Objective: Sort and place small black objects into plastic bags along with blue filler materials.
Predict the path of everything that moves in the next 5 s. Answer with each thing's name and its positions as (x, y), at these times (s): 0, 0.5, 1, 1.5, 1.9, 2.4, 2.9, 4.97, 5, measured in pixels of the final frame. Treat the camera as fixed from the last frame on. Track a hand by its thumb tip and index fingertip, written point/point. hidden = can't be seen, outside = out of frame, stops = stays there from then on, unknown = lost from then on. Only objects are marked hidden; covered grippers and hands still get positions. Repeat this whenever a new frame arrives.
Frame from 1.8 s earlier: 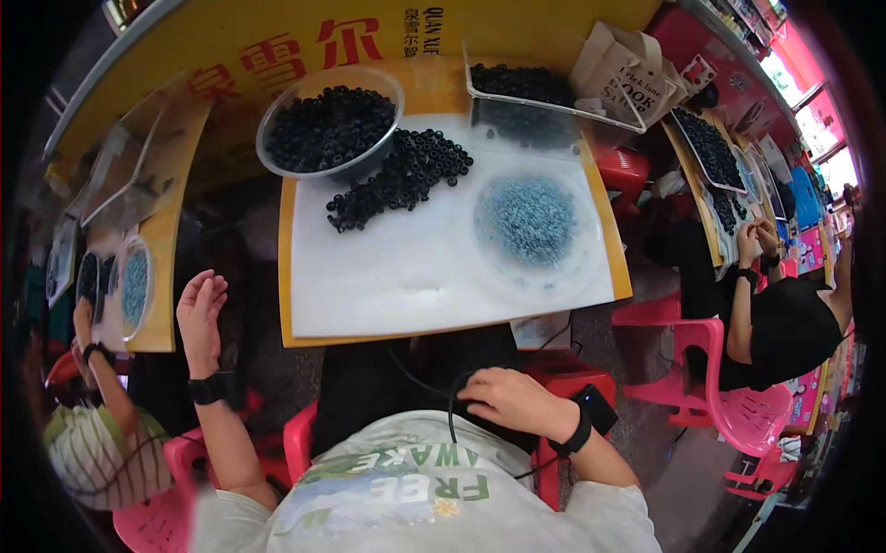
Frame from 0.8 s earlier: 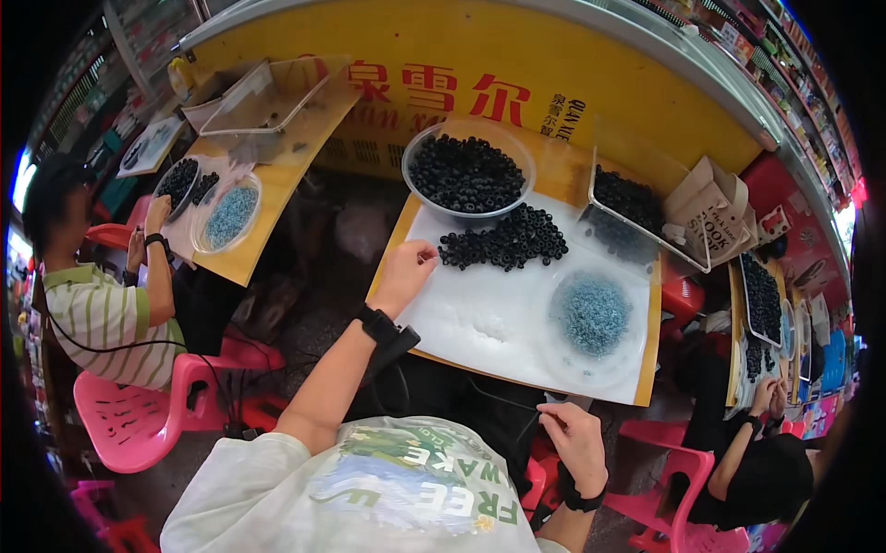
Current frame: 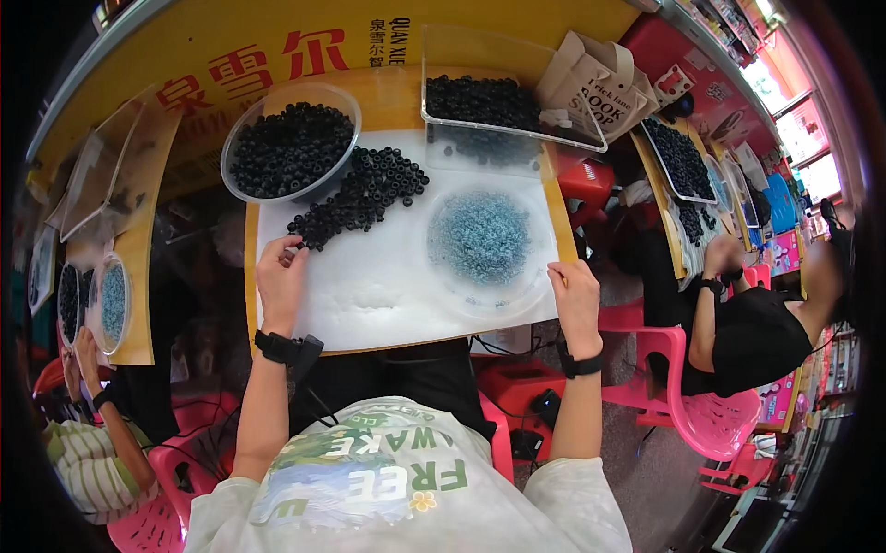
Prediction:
small black ring: (292, 250) (364, 271) (376, 288) (379, 295) (359, 298) (337, 301) (291, 307) (365, 309) (365, 312)
left hand: (304, 252)/(299, 242) (347, 271)/(356, 264) (361, 289)/(377, 277) (371, 303)/(377, 286) (356, 308)/(361, 298) (329, 301)/(333, 293) (283, 310)/(288, 299) (352, 311)/(365, 281) (353, 313)/(366, 279)
right hand: (551, 274)/(553, 268) (547, 273)/(550, 268) (400, 302)/(402, 291) (387, 302)/(387, 290) (375, 321)/(370, 305) (392, 291)/(388, 281) (326, 267)/(321, 258) (369, 320)/(366, 302) (369, 323)/(364, 302)

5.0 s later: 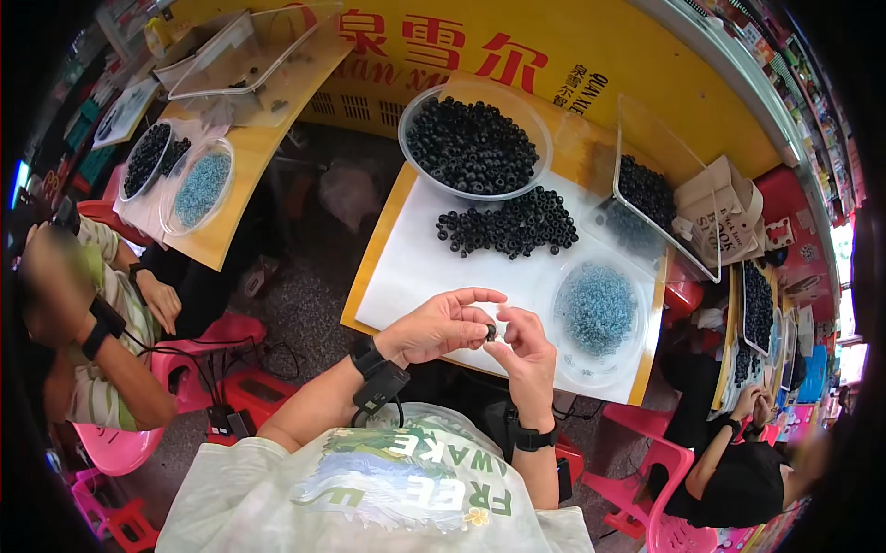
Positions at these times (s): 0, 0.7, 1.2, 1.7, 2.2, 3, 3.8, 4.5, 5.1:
small black ring: hidden hidden hidden hidden hidden (476, 307) (447, 292) (461, 294) (471, 300)
small black pin: hidden hidden hidden hidden hidden (466, 255) (466, 255) (483, 298) (476, 308)
left hand: (483, 330)/(501, 302) (460, 282)/(465, 271) (446, 254)/(450, 241) (446, 252)/(453, 236) (451, 252)/(455, 238) (463, 305)/(472, 296) (437, 294)/(443, 283) (450, 297)/(455, 285) (460, 303)/(468, 289)
right hand: (488, 343)/(493, 322) (597, 299)/(605, 274) (639, 353)/(642, 349) (612, 371)/(617, 369) (627, 370)/(632, 367) (488, 315)/(489, 304) (476, 270)/(476, 261) (486, 302)/(487, 289) (477, 315)/(480, 305)

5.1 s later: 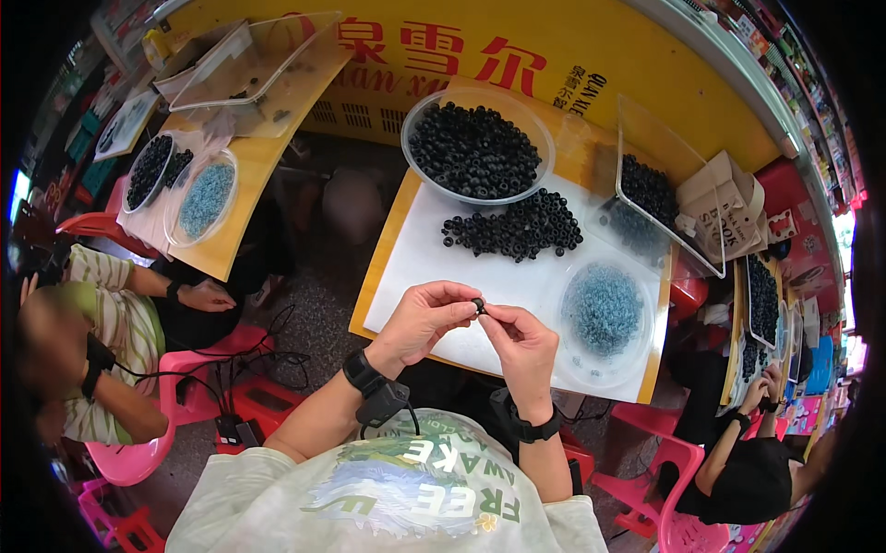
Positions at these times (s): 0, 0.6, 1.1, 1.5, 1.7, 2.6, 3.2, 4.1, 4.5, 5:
small black ring: (478, 304) (476, 336) (509, 330) hidden hidden hidden hidden hidden hidden hidden
small black ring: hidden hidden hidden hidden hidden hidden (481, 305) (483, 323) (473, 318) (456, 305)
tiny blue insert: hidden hidden hidden hidden hidden hidden (517, 321) (491, 323) hidden hidden
left hand: (468, 307)/(475, 294) (471, 333)/(484, 309) (485, 334)/(494, 320) (472, 243)/(482, 230) (472, 248)/(480, 236) (500, 311)/(514, 299) (474, 293)/(485, 292) (475, 327)/(482, 313) (464, 318)/(469, 308) (446, 307)/(449, 297)
right hand: (485, 319)/(487, 308) (476, 351)/(480, 329) (520, 339)/(522, 318) (705, 263)/(720, 243) (652, 350)/(654, 346) (615, 373)/(618, 370) (522, 330)/(522, 317) (495, 330)/(499, 319) (482, 326)/(485, 313) (524, 275)/(526, 270)

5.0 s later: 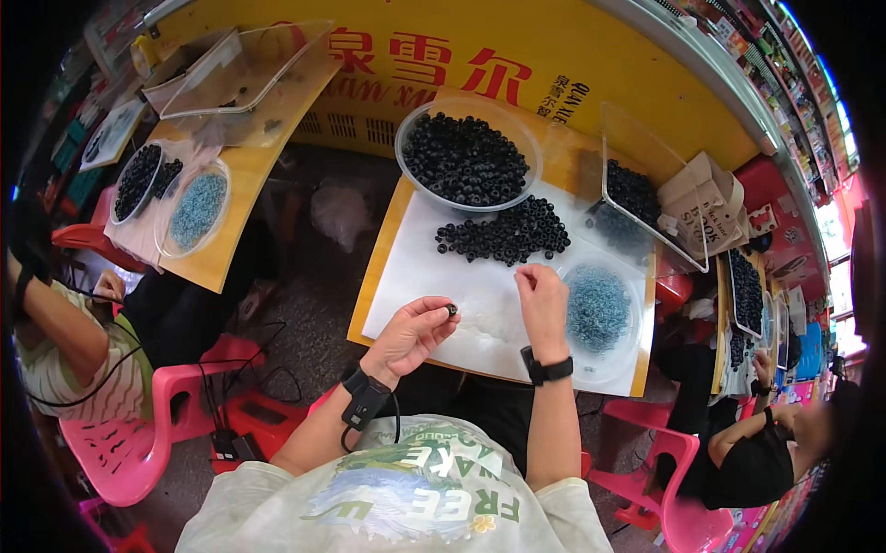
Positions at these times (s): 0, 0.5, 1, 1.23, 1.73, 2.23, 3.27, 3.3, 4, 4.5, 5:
small black ring: (451, 310) (442, 307) (490, 316) (495, 319) (497, 321) (499, 323) (488, 356) (487, 356) hidden hidden hidden
small black pin: hidden (509, 272) (515, 316) (508, 319) hidden hidden hidden hidden hidden hidden hidden
small black ring: hidden hidden hidden hidden hidden hidden hidden hidden (501, 254) (482, 303) (483, 324)
left hand: (442, 312)/(444, 303) (434, 308)/(437, 300) (480, 316)/(484, 307) (484, 320)/(489, 309) (487, 325)/(491, 313) (488, 325)/(493, 313) (479, 353)/(489, 340) (479, 351)/(489, 340) (444, 308)/(454, 304) (465, 303)/(470, 296) (474, 320)/(482, 312)
right hand: (515, 278)/(517, 273) (509, 277)/(513, 265) (514, 322)/(514, 306) (513, 327)/(512, 314) (504, 334)/(506, 322) (503, 336)/(507, 323) (487, 367)/(489, 346) (490, 365)/(491, 345) (504, 261)/(505, 250) (486, 312)/(489, 301) (634, 341)/(637, 335)

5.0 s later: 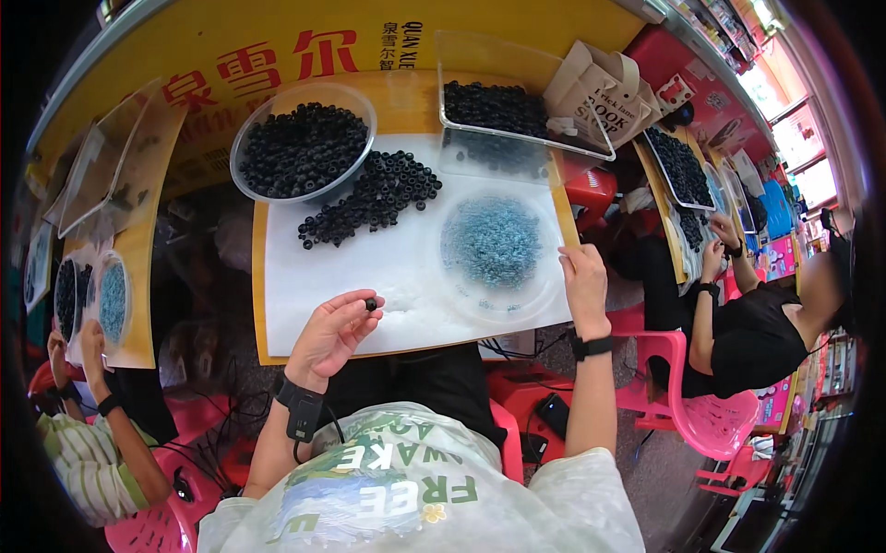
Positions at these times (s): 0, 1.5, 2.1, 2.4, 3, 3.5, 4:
small black ring: (371, 304) (371, 305) (340, 297) (335, 296) (335, 297) (355, 292) (361, 294)
small black pin: hidden hidden hidden hidden (382, 245) (367, 292) hidden
left hand: (358, 304)/(367, 292) (360, 309)/(364, 300) (336, 300)/(340, 291) (325, 303)/(328, 293) (324, 304)/(329, 293) (341, 297)/(346, 285) (350, 299)/(354, 288)
right hand: (558, 260)/(560, 252) (379, 311)/(380, 301) (347, 308)/(343, 293) (404, 234)/(404, 224) (392, 255)/(389, 244) (373, 300)/(370, 285) (370, 306)/(371, 293)

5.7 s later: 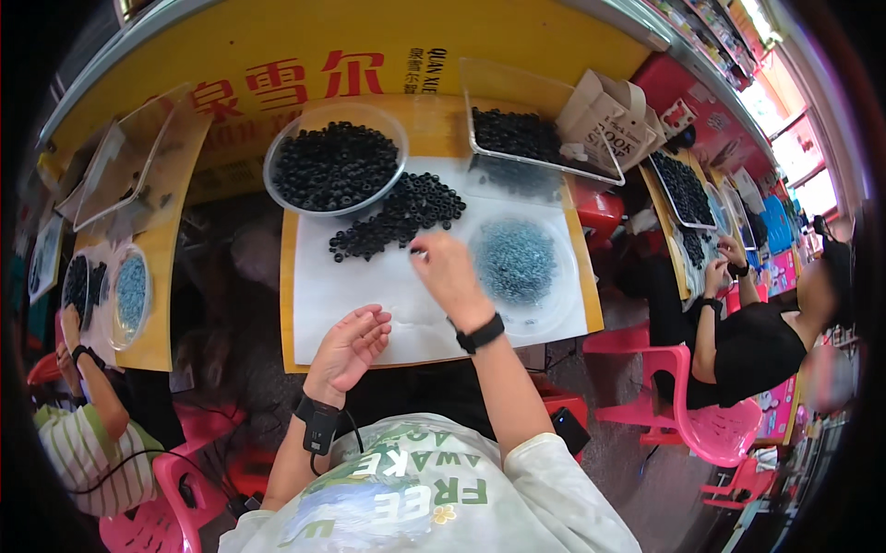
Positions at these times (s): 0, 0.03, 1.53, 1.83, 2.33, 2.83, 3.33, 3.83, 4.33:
small black ring: (415, 250) (408, 261) (420, 313) (414, 312) (391, 306) (380, 311) (383, 306) (389, 304) (392, 306)
small black pin: hidden hidden hidden hidden hidden (419, 242) (424, 258) (422, 295) (410, 308)
left hand: (368, 315)/(379, 308) (369, 312)/(380, 306) (416, 321)/(418, 304) (411, 322)/(410, 305) (381, 311)/(386, 302) (369, 317)/(374, 306) (374, 313)/(378, 302) (377, 309)/(384, 297) (380, 312)/(386, 299)
right hand: (420, 256)/(420, 246) (414, 268)/(414, 259) (437, 317)/(442, 310) (426, 321)/(429, 312) (410, 302)/(403, 291) (423, 243)/(420, 234) (425, 261)/(425, 251) (427, 300)/(421, 287) (414, 315)/(413, 301)

